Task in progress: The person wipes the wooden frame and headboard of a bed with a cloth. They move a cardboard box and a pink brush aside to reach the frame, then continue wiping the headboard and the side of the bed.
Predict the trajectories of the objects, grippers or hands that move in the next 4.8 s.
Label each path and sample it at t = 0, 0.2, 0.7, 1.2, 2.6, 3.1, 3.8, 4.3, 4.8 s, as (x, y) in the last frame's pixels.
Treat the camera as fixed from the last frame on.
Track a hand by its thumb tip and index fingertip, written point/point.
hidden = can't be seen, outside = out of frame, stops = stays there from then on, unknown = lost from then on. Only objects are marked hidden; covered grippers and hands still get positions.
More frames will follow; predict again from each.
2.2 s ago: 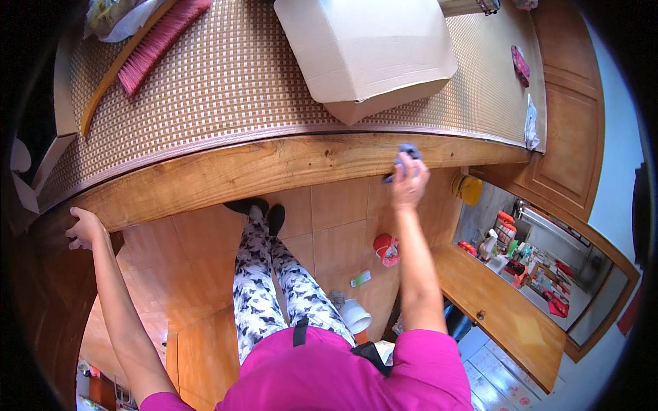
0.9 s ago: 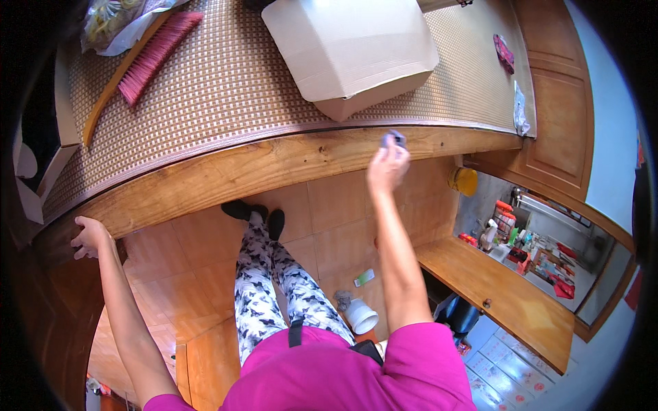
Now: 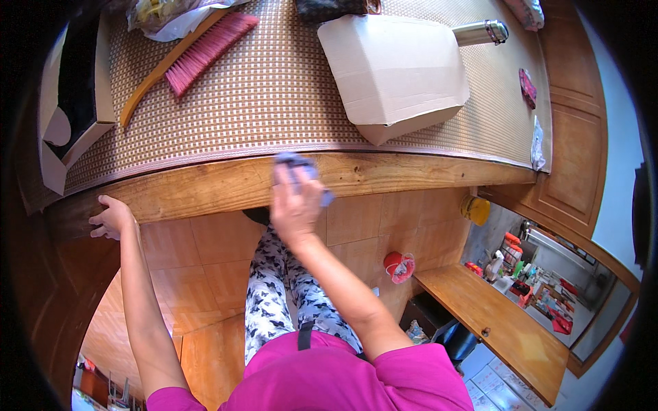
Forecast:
blue-purple cleaning cloth: (297, 171) (252, 179) (351, 165) (254, 177) (86, 279) (50, 234) (117, 207) (57, 221) (97, 219)
left hand: (101, 195)/(90, 224) (102, 196)/(90, 224) (107, 195)/(94, 223) (110, 199)/(97, 220) (138, 306)/(146, 291) (60, 236)/(47, 236) (130, 217)/(126, 208) (65, 228)/(60, 216) (102, 220)/(100, 224)
right hand: (280, 188)/(283, 167) (255, 198)/(248, 181) (336, 175)/(346, 158) (256, 186)/(251, 162) (84, 282)/(82, 276) (159, 137)/(166, 133) (153, 141)/(164, 137) (181, 136)/(199, 110) (178, 136)/(199, 109)

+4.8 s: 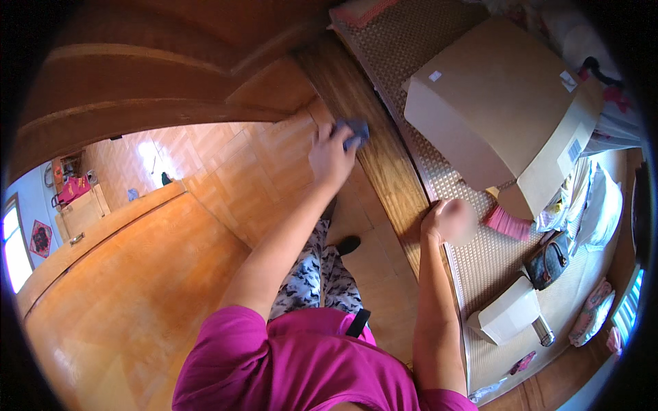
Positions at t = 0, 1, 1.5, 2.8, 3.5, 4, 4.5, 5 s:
blue-purple cleaning cloth: (353, 133) (327, 101) (385, 134) (283, 61) (284, 63) (289, 61) (320, 48) (277, 80)
left hand: (356, 142)/(348, 137) (333, 102)/(316, 92) (383, 152)/(393, 141) (287, 70)/(287, 57) (289, 75)/(285, 65) (297, 68)/(293, 64) (326, 63)/(329, 52) (279, 73)/(275, 65)
right hand: (443, 199)/(461, 204) (440, 196)/(453, 197) (440, 203)/(462, 205) (450, 199)/(452, 206) (445, 203)/(449, 207) stops

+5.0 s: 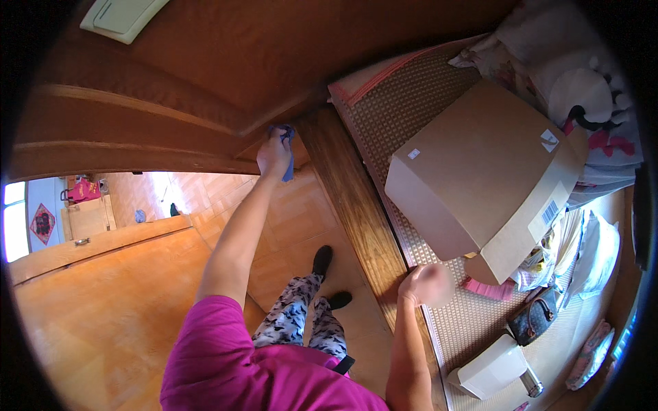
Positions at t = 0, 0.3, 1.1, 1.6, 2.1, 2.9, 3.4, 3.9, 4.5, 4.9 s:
blue-purple cleaning cloth: (285, 143) (310, 115) (288, 122) (292, 122) (314, 119) (308, 118) (339, 182) (320, 128) (305, 126) (308, 119)
left hand: (287, 137)/(284, 129) (328, 122)/(332, 108) (296, 127)/(295, 120) (299, 126)/(299, 116) (324, 128)/(327, 115) (313, 130)/(319, 118) (341, 193)/(356, 177) (326, 142)/(334, 122) (309, 133)/(307, 120) (323, 123)/(331, 109)

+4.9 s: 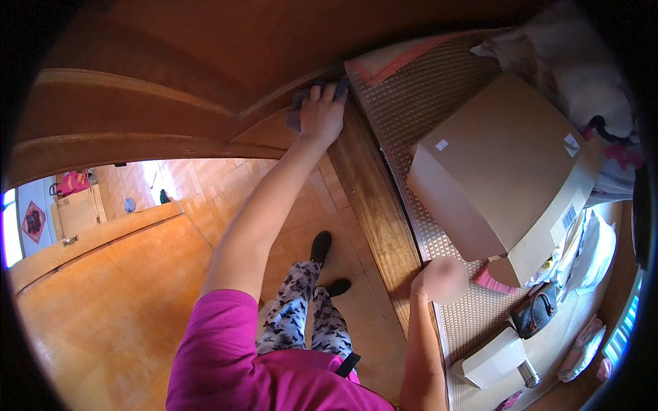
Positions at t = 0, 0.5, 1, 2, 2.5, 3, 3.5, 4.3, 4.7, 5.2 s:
blue-purple cleaning cloth: (317, 99) (315, 113) (248, 141) (354, 132) (358, 146) (347, 142) (350, 143) (345, 164) (354, 213) (370, 240)
left hand: (333, 104)/(342, 89) (310, 128)/(319, 110) (251, 153)/(255, 145) (359, 146)/(362, 126) (362, 153)/(373, 137) (355, 148)/(358, 136) (355, 147)/(361, 135) (348, 166)/(350, 156) (356, 206)/(357, 198) (369, 237)/(377, 233)

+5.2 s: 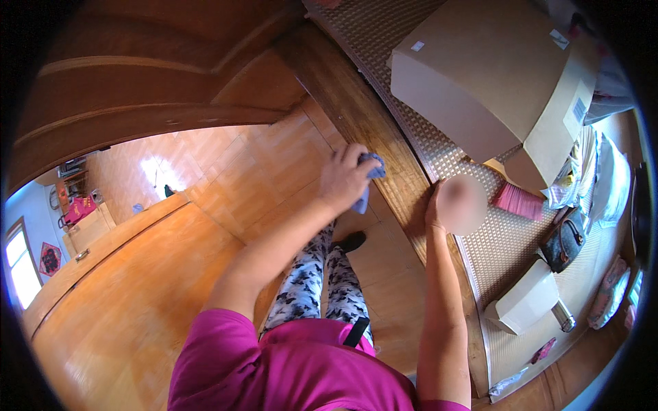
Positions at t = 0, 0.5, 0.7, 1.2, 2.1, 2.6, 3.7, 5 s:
blue-purple cleaning cloth: (369, 172) (367, 111) (389, 165) (305, 49) (325, 91) (354, 153) (293, 34) (332, 110)
left hand: (367, 169)/(375, 162) (377, 119)/(378, 107) (404, 180)/(413, 164) (313, 53)/(307, 37) (318, 104)/(335, 88) (350, 166)/(358, 150) (292, 38)/(296, 27) (332, 111)/(332, 97)
right hand: (442, 179)/(462, 183) (441, 179)/(463, 183) (445, 180)/(460, 180) (439, 183)/(464, 188) (481, 253)/(483, 259) (477, 251)/(480, 257) (476, 255)/(480, 261) (471, 249)/(480, 256)

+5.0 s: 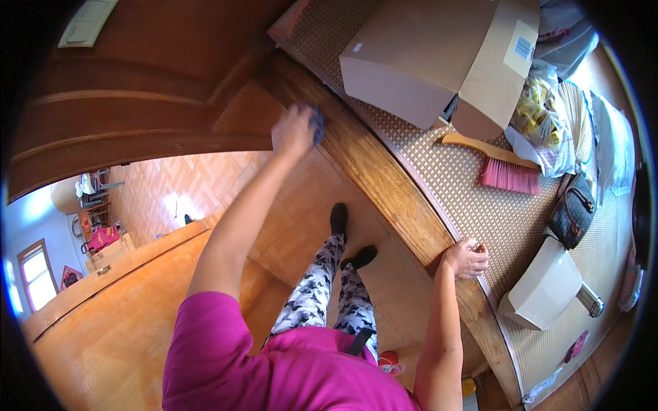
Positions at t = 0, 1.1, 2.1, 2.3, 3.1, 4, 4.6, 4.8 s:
blue-purple cleaning cloth: (311, 123) (298, 110) (305, 98) (369, 142) (343, 121) (421, 211) (436, 238) (462, 288)
left hand: (310, 123)/(309, 112) (300, 117)/(299, 105) (313, 104)/(307, 92) (369, 152)/(374, 140) (353, 128)/(347, 112) (415, 218)/(428, 212) (431, 246)/(444, 239) (455, 295)/(469, 293)
right hand: (473, 241)/(484, 247) (469, 240)/(481, 248) (470, 239)/(481, 247) (472, 237)/(481, 244) (491, 331)/(494, 335) (496, 318)/(494, 331) stops

